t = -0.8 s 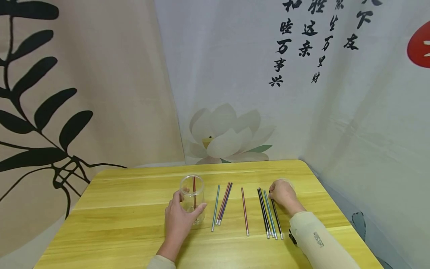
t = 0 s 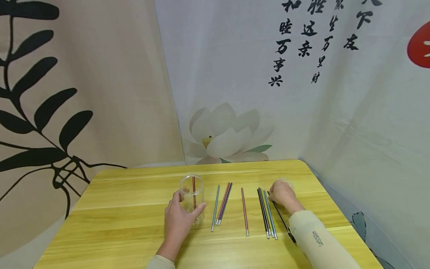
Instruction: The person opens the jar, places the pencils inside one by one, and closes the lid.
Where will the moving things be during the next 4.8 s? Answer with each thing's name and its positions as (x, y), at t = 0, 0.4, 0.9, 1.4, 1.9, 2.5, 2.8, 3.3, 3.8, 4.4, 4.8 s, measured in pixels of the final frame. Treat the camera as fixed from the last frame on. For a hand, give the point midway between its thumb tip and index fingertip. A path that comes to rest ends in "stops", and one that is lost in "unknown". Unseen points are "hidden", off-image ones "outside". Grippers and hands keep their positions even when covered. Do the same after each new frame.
black pencil: (282, 216) (281, 214) (246, 168) (207, 168) (197, 191) (197, 196) (196, 196) (196, 197) (197, 197) (197, 197) (193, 192)
right hand: (266, 196) (268, 194) (247, 155) (212, 153) (192, 171) (189, 177) (189, 179) (187, 181) (189, 178) (189, 177) (206, 174)

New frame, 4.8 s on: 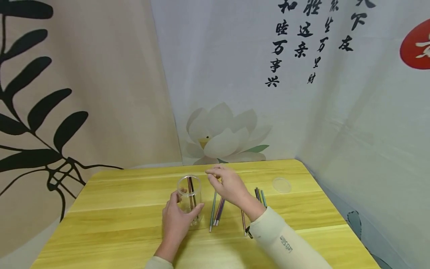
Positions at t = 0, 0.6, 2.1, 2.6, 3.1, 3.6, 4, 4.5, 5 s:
teal pencil: (264, 200) (264, 200) (279, 213) (258, 189) (211, 152) (174, 155) (187, 178) (188, 184) (187, 186)
left hand: (189, 197) (189, 198) (189, 197) (187, 193) (187, 193) (185, 185) (187, 191) stops
right hand: (204, 175) (259, 190) (266, 197) (253, 169) (227, 135) (188, 141) (184, 159) (185, 166) (182, 168)

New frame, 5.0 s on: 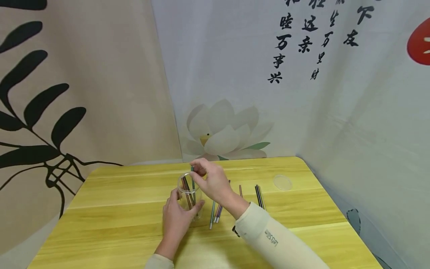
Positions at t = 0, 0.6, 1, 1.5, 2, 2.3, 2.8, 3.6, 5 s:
yellow pencil: (262, 200) (262, 200) (262, 200) (262, 200) (262, 200) (262, 200) (262, 200) (274, 210) (206, 157)
right hand: (186, 170) (185, 176) (186, 176) (186, 175) (201, 165) (241, 176) (259, 190) (263, 192) (208, 142)

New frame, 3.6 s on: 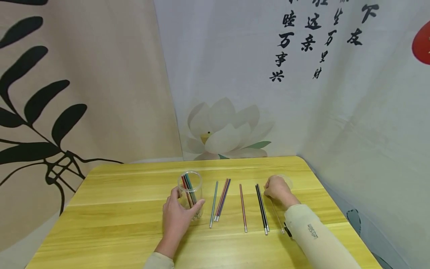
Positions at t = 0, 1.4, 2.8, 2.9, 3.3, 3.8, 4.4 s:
yellow pencil: (275, 211) (206, 156) (194, 191) stops
right hand: (263, 192) (209, 141) (186, 175) (186, 175) (183, 175) (237, 171) (251, 190)

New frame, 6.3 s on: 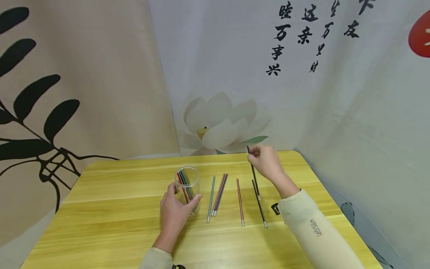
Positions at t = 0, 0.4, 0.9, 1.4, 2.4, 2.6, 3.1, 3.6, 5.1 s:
black pencil: (253, 172) (215, 149) (194, 166) (193, 182) (192, 186) stops
black pencil: (259, 204) (259, 204) (259, 204) (259, 204) (259, 204) (259, 204) (259, 204) (259, 204) (217, 146)
right hand: (244, 155) (216, 134) (188, 148) (185, 163) (183, 171) (183, 171) (205, 158) (248, 177) (218, 123)

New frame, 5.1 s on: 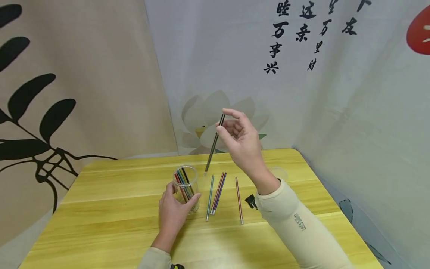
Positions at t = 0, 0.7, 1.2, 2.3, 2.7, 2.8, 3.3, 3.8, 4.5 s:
black pencil: (214, 144) (180, 169) (184, 181) (186, 186) stops
right hand: (215, 122) (170, 148) (172, 165) (172, 172) (186, 162) (199, 159) (238, 180) (237, 183) (232, 183)

